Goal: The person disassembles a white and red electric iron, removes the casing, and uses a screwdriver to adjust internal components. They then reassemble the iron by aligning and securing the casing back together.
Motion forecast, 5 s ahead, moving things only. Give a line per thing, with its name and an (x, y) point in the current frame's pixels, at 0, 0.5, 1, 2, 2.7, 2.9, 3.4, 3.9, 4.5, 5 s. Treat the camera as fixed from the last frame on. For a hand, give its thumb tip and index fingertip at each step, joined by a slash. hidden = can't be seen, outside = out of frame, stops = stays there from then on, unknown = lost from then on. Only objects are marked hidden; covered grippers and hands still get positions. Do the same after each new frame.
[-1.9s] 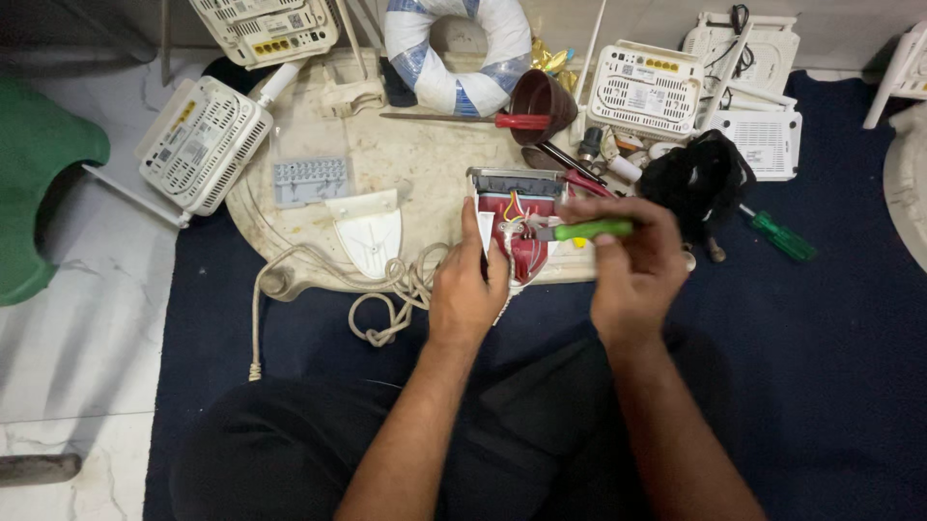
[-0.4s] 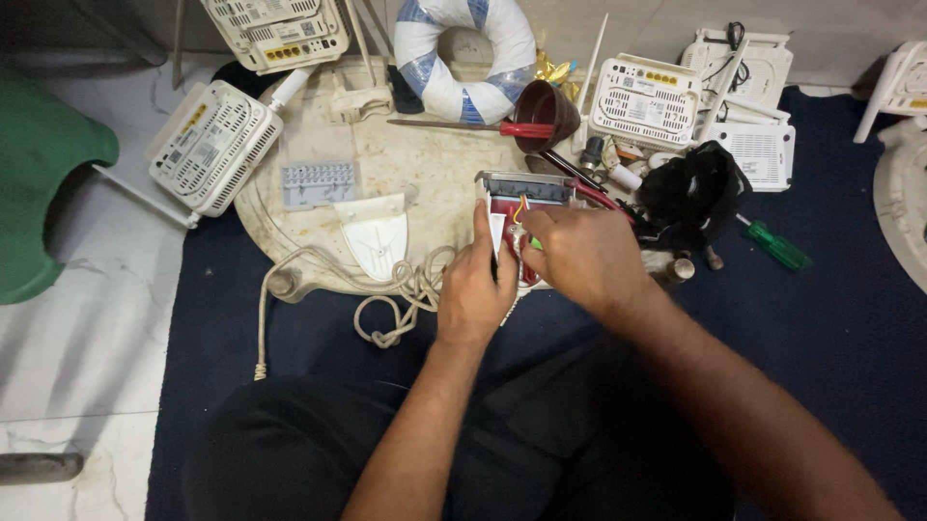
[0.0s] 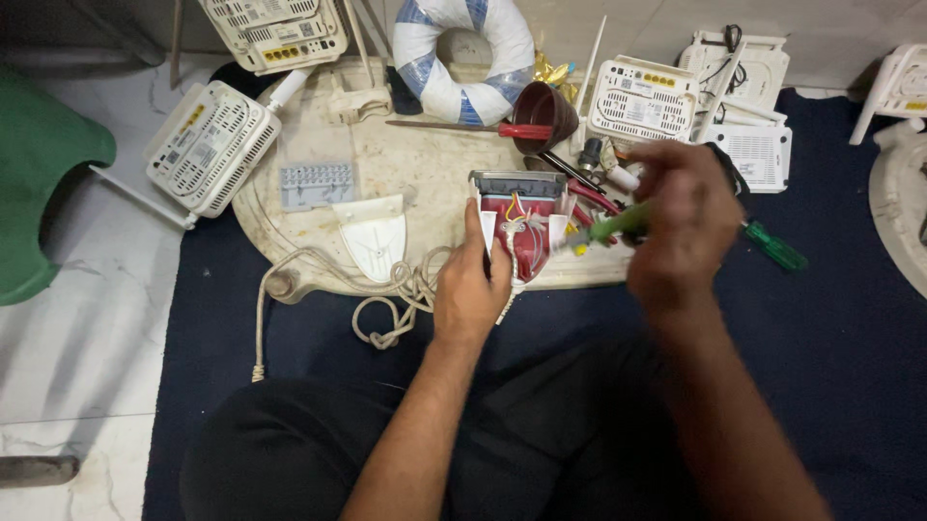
light green precision screwdriver: (611, 226) (577, 225) (579, 223) (566, 223) (559, 220) (581, 213) (551, 216) (549, 220) (556, 217) (560, 212)
right hand: (665, 172)/(633, 165) (583, 208)/(593, 206) (575, 210)/(598, 200) (551, 220)/(558, 198) (571, 218)/(580, 174) (602, 205)/(612, 169) (574, 213)/(565, 191) (570, 218)/(562, 194) (547, 212)/(562, 174) (550, 197)/(565, 162)

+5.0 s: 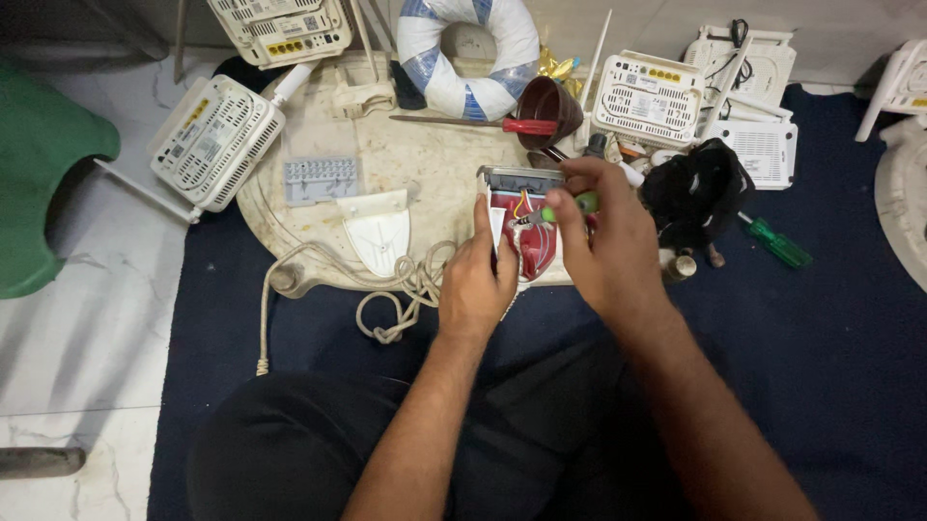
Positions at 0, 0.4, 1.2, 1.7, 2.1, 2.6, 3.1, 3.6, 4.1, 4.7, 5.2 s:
light green precision screwdriver: (565, 208) (605, 205) (649, 242) (651, 237) (652, 234) (654, 239) (657, 238) (660, 230) (649, 221) (650, 242) (610, 230)
right hand: (555, 194)/(571, 158) (591, 206)/(591, 162) (523, 237)/(522, 224) (542, 234)/(535, 218) (541, 240)/(537, 228) (554, 245)/(532, 220) (537, 243)/(545, 237) (554, 241)/(533, 220) (550, 251)/(536, 237) (546, 248)/(546, 241) (553, 218)/(545, 204)

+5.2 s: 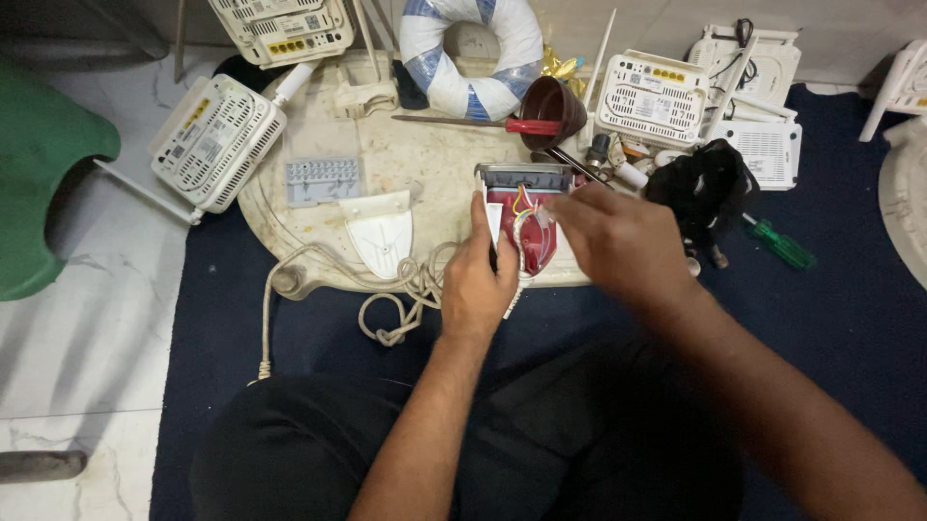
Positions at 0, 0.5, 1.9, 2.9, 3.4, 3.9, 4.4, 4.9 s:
white and red electric iron: (524, 219) (518, 226) (394, 162) stops
light green precision screwdriver: (617, 231) (576, 219) hidden hidden hidden hidden hidden hidden
white plastic iron cover: (380, 232) (380, 232) (376, 235) (330, 231) (336, 239) (327, 237) (315, 225) (302, 212)
clear screwdriver bit case: (323, 171) (323, 171) (323, 171) (313, 177) (333, 172) (404, 164) (419, 175) (434, 166)
left hand: (505, 239)/(472, 191) (508, 250)/(474, 201) (360, 227)/(362, 207) (319, 231)/(320, 220) (319, 230)/(319, 236) (313, 233)/(313, 233) (334, 219)/(330, 198) (381, 229)/(383, 198)
right hand: (559, 219)/(551, 205) (535, 207)/(536, 191) (410, 184)/(406, 187) (341, 165)/(362, 175) (379, 164)/(390, 180) (452, 157)/(458, 163) (466, 174)/(468, 177) (471, 168)/(481, 174)

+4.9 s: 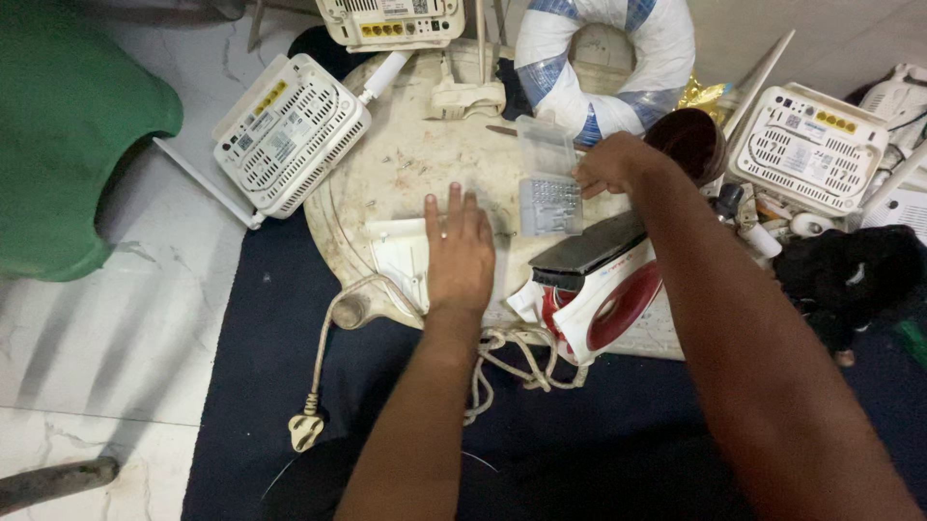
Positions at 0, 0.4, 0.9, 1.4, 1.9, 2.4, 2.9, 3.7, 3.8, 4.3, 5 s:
light green precision screwdriver: hidden hidden hidden hidden hidden (535, 189) (509, 164) (516, 160) (514, 165) (540, 150) (544, 180)
clear screwdriver bit case: (549, 182) (548, 185) (545, 186) (527, 201) (519, 208) stops
left hand: (472, 248)/(478, 209) (518, 248)/(502, 208) (497, 258)/(499, 249) (493, 207)/(500, 193) (414, 173)/(438, 151) (387, 219)/(379, 191) (384, 182)/(386, 171) (386, 167)/(388, 159) (387, 169)/(395, 162) (509, 172)/(512, 161) (407, 162)/(403, 157)
right hand: (575, 173)/(583, 181) (577, 172)/(582, 182) (575, 176)/(578, 187) (556, 189)/(561, 198) (531, 143)/(538, 135) (447, 197)/(453, 189) (416, 170)/(419, 165) (435, 169)/(434, 170) (434, 174)/(433, 172) (523, 165)/(522, 154) (454, 183)/(451, 178)

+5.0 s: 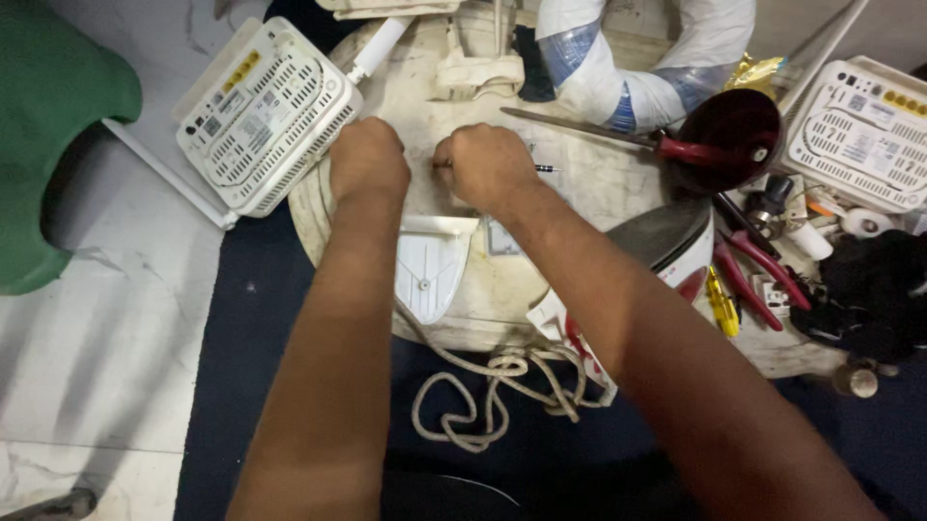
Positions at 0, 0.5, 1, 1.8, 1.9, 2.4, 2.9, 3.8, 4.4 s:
white and red electric iron: (659, 260) (659, 260) (659, 260) (647, 281) (642, 274) (653, 256) (646, 260) (623, 230) (710, 286)
light green precision screwdriver: (539, 168) hidden hidden (687, 295) (678, 296) (664, 365) (714, 364) (668, 331) hidden
white plastic iron cover: (432, 265) (432, 265) (402, 206) (432, 229) stops
clear screwdriver bit case: (507, 232) (507, 232) (499, 196) (551, 214) stops
left hand: (394, 153)/(390, 147) (470, 195)/(484, 168) (359, 180)/(371, 155) (636, 316)/(598, 249) (626, 329)/(589, 252) (641, 311)/(628, 257) (690, 347)/(710, 307) (604, 290)/(569, 230) (625, 334)/(634, 264)
right hand: (445, 175)/(441, 169) (563, 178)/(579, 157) (536, 165)/(536, 164) (654, 291)/(681, 264) (649, 285)/(666, 264) (643, 273)/(647, 242) (702, 284)/(681, 243) (677, 255)/(668, 228) (671, 356)/(700, 289)

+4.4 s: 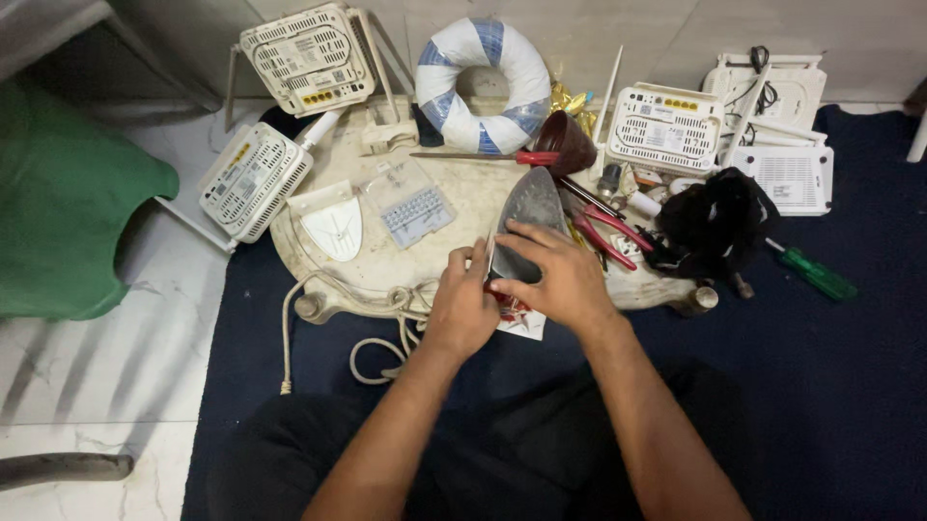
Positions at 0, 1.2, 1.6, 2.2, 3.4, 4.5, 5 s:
white and red electric iron: (527, 243) (500, 241) (476, 253) (485, 251) (488, 247) stops
light green precision screwdriver: hidden (569, 253) (566, 248) (560, 248) (564, 219) (554, 230) (543, 274)
left hand: (486, 293)/(480, 239) (511, 290)/(475, 223) (468, 251)/(447, 223) (480, 255)/(431, 226) (475, 248)/(431, 224) (479, 240)/(441, 213) (478, 239)/(450, 220)
right hand: (494, 288)/(500, 237) (529, 246)/(539, 217) (534, 240)/(526, 220) (586, 227)/(589, 211) (568, 206)/(562, 199) (539, 228)/(549, 219) (520, 255)/(526, 251)

